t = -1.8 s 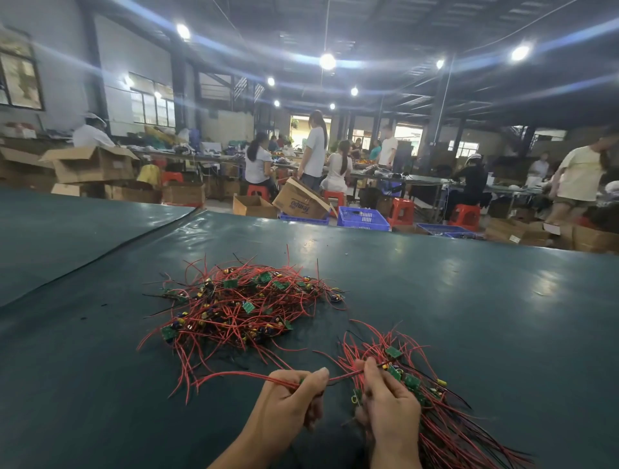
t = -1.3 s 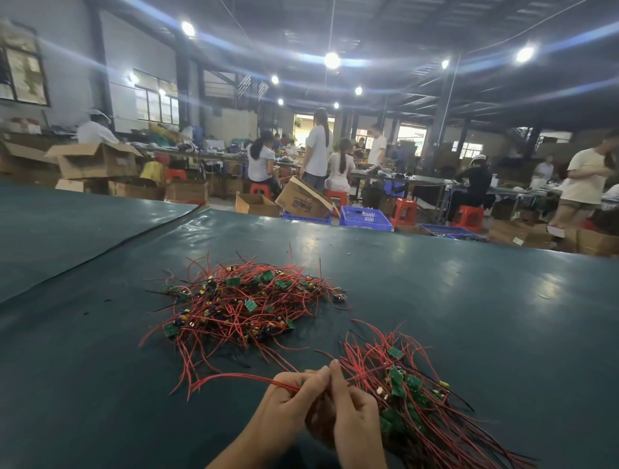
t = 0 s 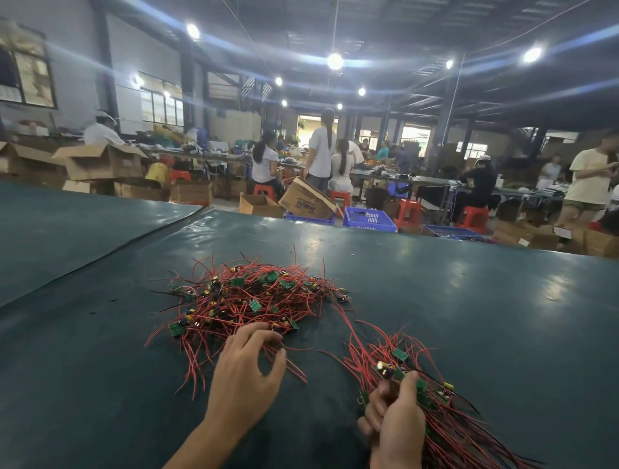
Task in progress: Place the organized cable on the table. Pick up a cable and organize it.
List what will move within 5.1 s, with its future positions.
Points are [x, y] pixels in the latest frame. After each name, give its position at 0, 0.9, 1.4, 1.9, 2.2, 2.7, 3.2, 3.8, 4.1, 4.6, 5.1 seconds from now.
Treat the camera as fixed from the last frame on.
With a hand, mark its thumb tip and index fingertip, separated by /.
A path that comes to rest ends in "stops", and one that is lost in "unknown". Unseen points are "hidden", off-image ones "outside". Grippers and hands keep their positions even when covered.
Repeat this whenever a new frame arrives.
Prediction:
red and black wired cable with small circuit board: [385, 369] [399, 375] hidden hidden hidden hidden hidden hidden hidden hidden hidden
red and black wired cable with small circuit board: hidden hidden [276, 331] [333, 398] [327, 407] [331, 369] [322, 363] [296, 344] [321, 373] [316, 385] [327, 386]
short red wired cable with black and yellow module: hidden hidden [259, 308] [313, 338] stops
left hand: [284, 351]/[283, 340] [254, 355]/[242, 325] [270, 348]/[277, 346] [337, 400]/[326, 423] [325, 373]/[310, 424] [326, 363]/[339, 399] [326, 366]/[332, 371] [297, 347]/[300, 337] [326, 382]/[328, 371] [301, 349]/[322, 378] [335, 370]/[344, 397]
right hand: [412, 365]/[378, 394] [413, 369]/[369, 372] [401, 364]/[365, 372] [350, 372]/[354, 365] [338, 387]/[334, 387] [334, 385]/[326, 368] [315, 385]/[330, 365] [314, 373]/[310, 417] [329, 368]/[315, 393] [331, 371]/[317, 386] [330, 371]/[317, 388]

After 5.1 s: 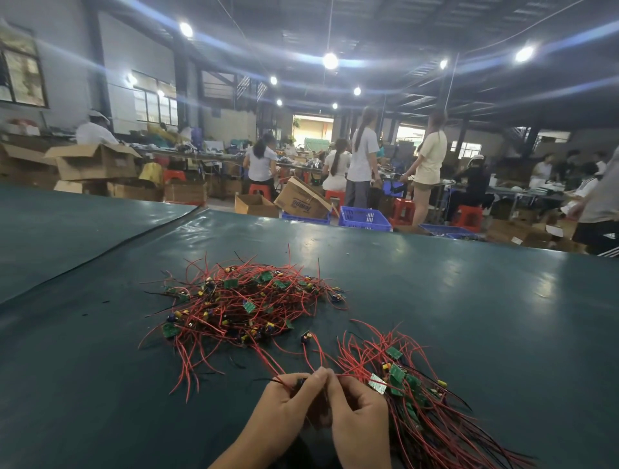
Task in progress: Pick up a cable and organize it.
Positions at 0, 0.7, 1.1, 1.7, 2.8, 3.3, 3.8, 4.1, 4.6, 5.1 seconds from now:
red and black wired cable with small circuit board: [320, 385] [307, 376] [321, 382] [309, 379] [299, 365] [323, 377] [311, 374] [296, 368] [285, 353] [297, 365]
left hand: [328, 369]/[337, 395] [324, 355]/[320, 408] [329, 367]/[335, 404] [329, 361]/[325, 408] [307, 354]/[305, 387] unknown
right hand: [323, 371]/[311, 387] [379, 353]/[367, 356] [323, 364]/[307, 380] [395, 352]/[376, 358] [363, 354]/[326, 368] [336, 361]/[318, 371] [325, 364]/[308, 377] [372, 355]/[359, 359] [381, 349]/[355, 356] [370, 353]/[352, 360]

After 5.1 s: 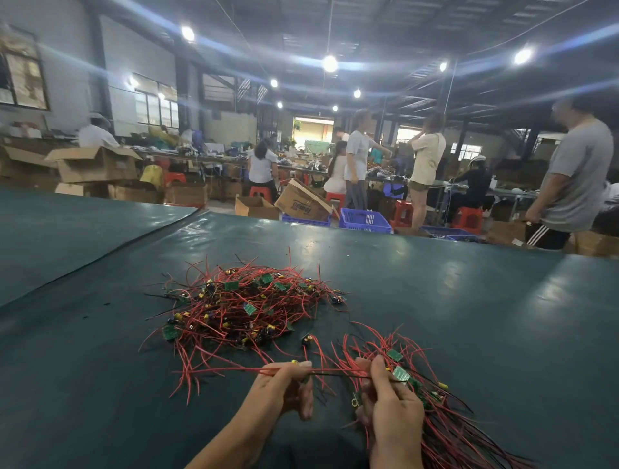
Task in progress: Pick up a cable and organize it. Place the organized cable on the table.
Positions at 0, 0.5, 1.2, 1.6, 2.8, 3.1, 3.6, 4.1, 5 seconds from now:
red and black wired cable with small circuit board: [298, 368] [295, 365] [320, 382] [356, 368] hidden hidden hidden hidden hidden
red and black wired cable with small circuit board: hidden hidden hidden hidden [217, 339] [244, 344] [297, 367] [311, 358] [292, 363]
left hand: [313, 365]/[305, 398] [312, 359]/[306, 395] [317, 358]/[328, 399] [287, 343]/[291, 346] [226, 345]/[233, 327] [255, 353]/[260, 340] [336, 410]/[338, 410] [303, 347]/[313, 400] [287, 348]/[291, 347]
right hand: [371, 356]/[353, 363] [342, 355]/[331, 374] [326, 361]/[309, 395] [360, 355]/[348, 402] [386, 360]/[360, 361] [380, 360]/[355, 362] [317, 380]/[306, 381] [318, 386]/[312, 372] [319, 371]/[315, 391]

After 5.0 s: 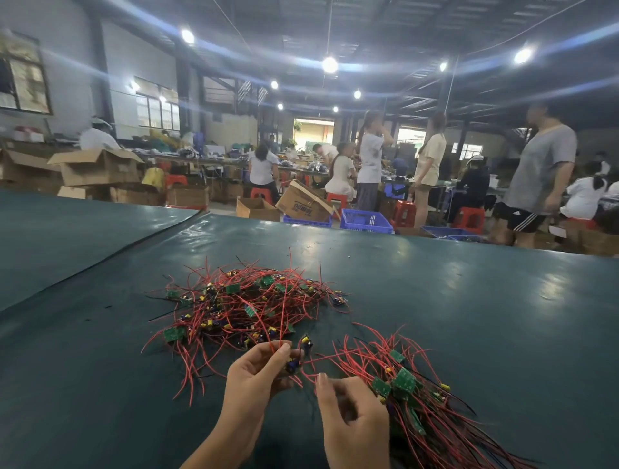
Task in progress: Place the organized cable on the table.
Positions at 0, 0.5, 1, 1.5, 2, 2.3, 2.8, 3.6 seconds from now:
red and black wired cable with small circuit board: [293, 365] [313, 395] [316, 390] [315, 390] [310, 386] [308, 383] [313, 388] [301, 362]
left hand: [288, 350]/[292, 349] [317, 374]/[314, 377] [320, 368]/[311, 381] [334, 382]/[329, 408] [327, 375]/[317, 400] [319, 368]/[311, 400] [331, 379]/[318, 400] [314, 363]/[321, 380]
right hand: [320, 372]/[317, 393] [319, 381]/[311, 387] [335, 374]/[321, 387] [336, 367]/[322, 388] [347, 368]/[330, 378] [382, 355]/[367, 358] [327, 371]/[313, 381] [392, 355]/[380, 351]

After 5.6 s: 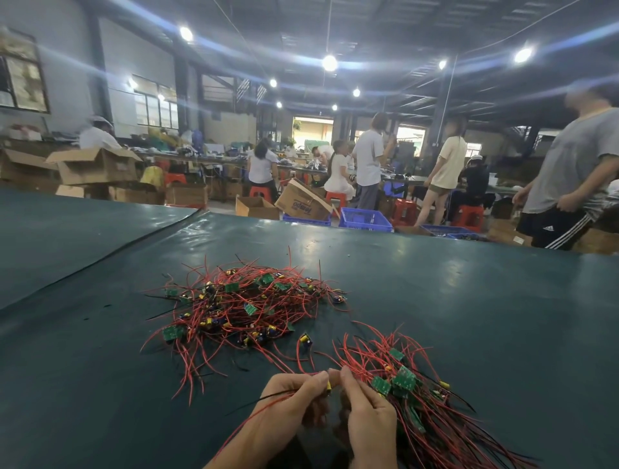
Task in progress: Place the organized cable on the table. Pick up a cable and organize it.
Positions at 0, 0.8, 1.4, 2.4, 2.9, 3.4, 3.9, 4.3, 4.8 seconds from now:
red and black wired cable with small circuit board: [326, 387] [322, 381] [328, 388] [372, 371] [380, 385] stops
red and black wired cable with small circuit board: hidden hidden hidden hidden hidden hidden [246, 343] [309, 379] [317, 366]
left hand: [331, 368]/[332, 409] [326, 366]/[334, 402] [336, 374]/[325, 414] [304, 362]/[304, 372] [247, 358]/[230, 316] [230, 351]/[227, 342] [251, 349]/[252, 366] [322, 390]/[315, 410] [302, 350]/[316, 401]
right hand: [336, 367]/[321, 375] [323, 364]/[306, 378] [386, 356]/[371, 360] [383, 363]/[352, 387] [402, 362]/[370, 358] [356, 359]/[341, 365] [341, 364]/[328, 370] [323, 369]/[311, 375] [329, 392]/[311, 390]

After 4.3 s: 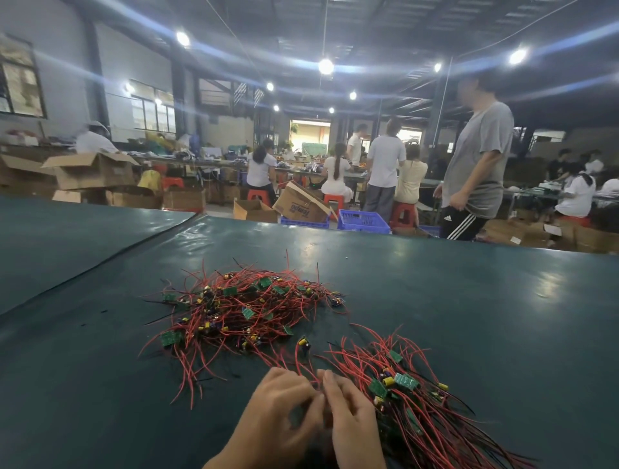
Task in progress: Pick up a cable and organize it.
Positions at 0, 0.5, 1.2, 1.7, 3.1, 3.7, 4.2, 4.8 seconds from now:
red and black wired cable with small circuit board: [308, 382] [316, 369] [308, 364] [291, 357] [317, 401] [322, 397] [316, 398] [311, 389]
left hand: [321, 393]/[314, 413] [300, 354]/[315, 404] [299, 358]/[302, 357] [281, 347]/[286, 350] [316, 368]/[316, 393] [313, 366]/[315, 389] [320, 372]/[306, 392] [314, 363]/[332, 396]
right hand: [322, 372]/[309, 378] [328, 395]/[310, 393] [318, 403]/[310, 404] [319, 382]/[316, 398] [317, 385]/[321, 403] [324, 378]/[323, 386] [323, 388]/[319, 395] [317, 383]/[314, 390]

